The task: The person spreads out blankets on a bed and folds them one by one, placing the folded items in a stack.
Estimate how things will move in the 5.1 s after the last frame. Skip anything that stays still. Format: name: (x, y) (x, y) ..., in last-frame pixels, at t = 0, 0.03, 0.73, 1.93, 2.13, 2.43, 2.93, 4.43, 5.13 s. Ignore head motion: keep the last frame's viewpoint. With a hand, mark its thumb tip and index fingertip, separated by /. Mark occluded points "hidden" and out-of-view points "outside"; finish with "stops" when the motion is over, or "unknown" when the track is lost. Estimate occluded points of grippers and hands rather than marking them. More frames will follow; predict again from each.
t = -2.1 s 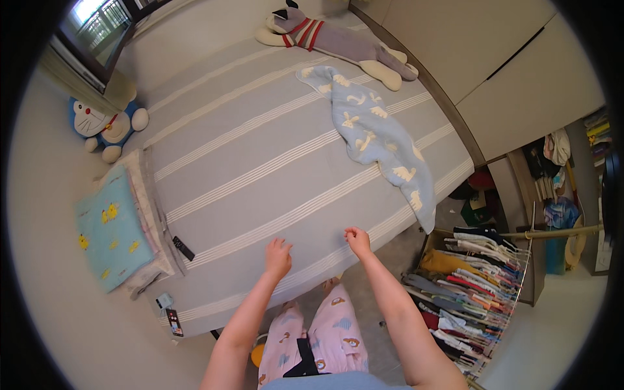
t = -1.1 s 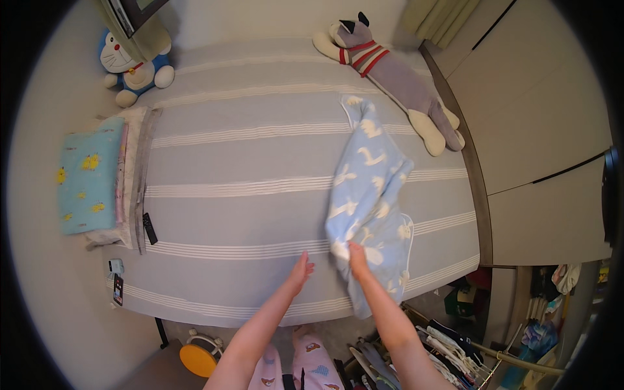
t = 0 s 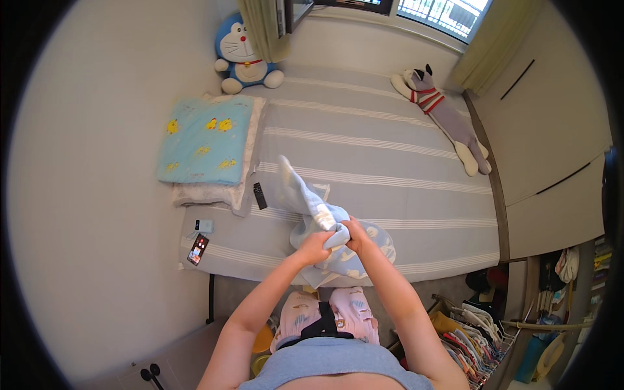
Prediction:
light blue animal-print blanket: (331, 226) (331, 228) (344, 236) (372, 236) (388, 222) (415, 152) (367, 198) (364, 209) (412, 223)
left hand: (331, 251)/(340, 236) (331, 254)/(338, 240) (341, 256)/(344, 247) (278, 256)/(276, 252) (288, 204)/(286, 200) (289, 129)/(288, 116) (274, 241)/(276, 233) (255, 238)/(258, 239) (353, 194)/(346, 194)
right hand: (341, 219)/(334, 216) (340, 222)/(334, 218) (361, 231)/(349, 242) (427, 266)/(422, 267) (450, 225)/(446, 225) (498, 184)/(493, 179) (442, 239)/(443, 237) (446, 256)/(443, 257) (433, 273)/(434, 273)

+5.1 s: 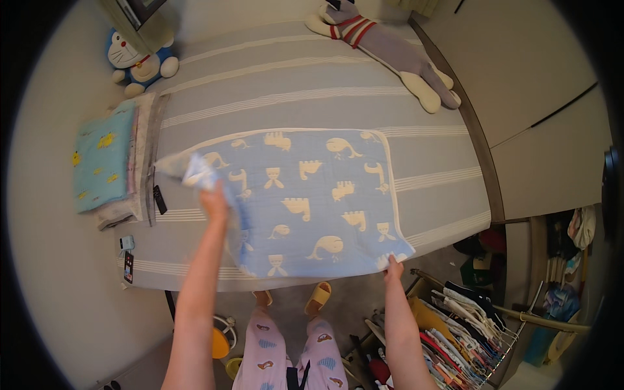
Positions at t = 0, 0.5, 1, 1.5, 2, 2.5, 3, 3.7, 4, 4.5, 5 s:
light blue animal-print blanket: (307, 203) (339, 199) (336, 196) (258, 184) (256, 234) (216, 212) (254, 251) (246, 208) (245, 209) (248, 212) (240, 237)
left hand: (218, 180)/(212, 181) (365, 261)/(363, 246) (272, 257)/(269, 255) (160, 218)/(159, 210) (203, 296)/(201, 291) (130, 262)/(126, 247) (205, 316)/(205, 309) (194, 239)/(190, 233) (201, 227)/(197, 223) (196, 221)/(198, 224) (203, 263)/(197, 252)
right hand: (390, 255)/(393, 253) (398, 259)/(389, 259) (396, 247)/(399, 247) (398, 216)/(396, 202) (327, 288)/(333, 285) (364, 226)/(377, 210) (344, 293)/(354, 286) (307, 219)/(312, 216) (280, 233)/(294, 225) (274, 238)/(277, 240) (267, 242)/(279, 231)

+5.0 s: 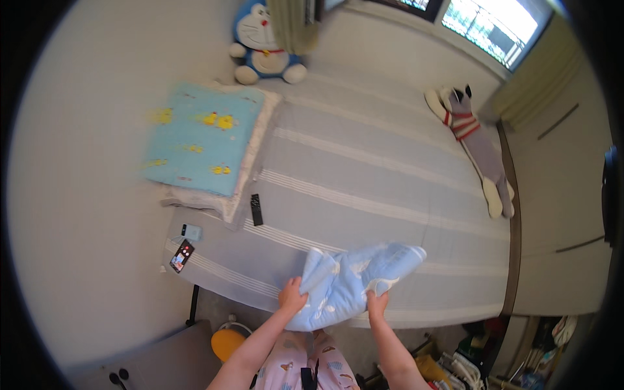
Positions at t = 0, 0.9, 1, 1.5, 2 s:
light blue animal-print blanket: (349, 281) (188, 112) (192, 115) (193, 135) (197, 133)
left hand: (306, 293)/(300, 281) (154, 170)/(143, 163) (163, 168)/(153, 164) (169, 166)/(163, 169) (193, 179)/(189, 164)
right hand: (370, 291)/(380, 284) (214, 87)/(228, 80) (223, 91)/(238, 85) (200, 152)/(225, 139) (204, 185)/(204, 169)

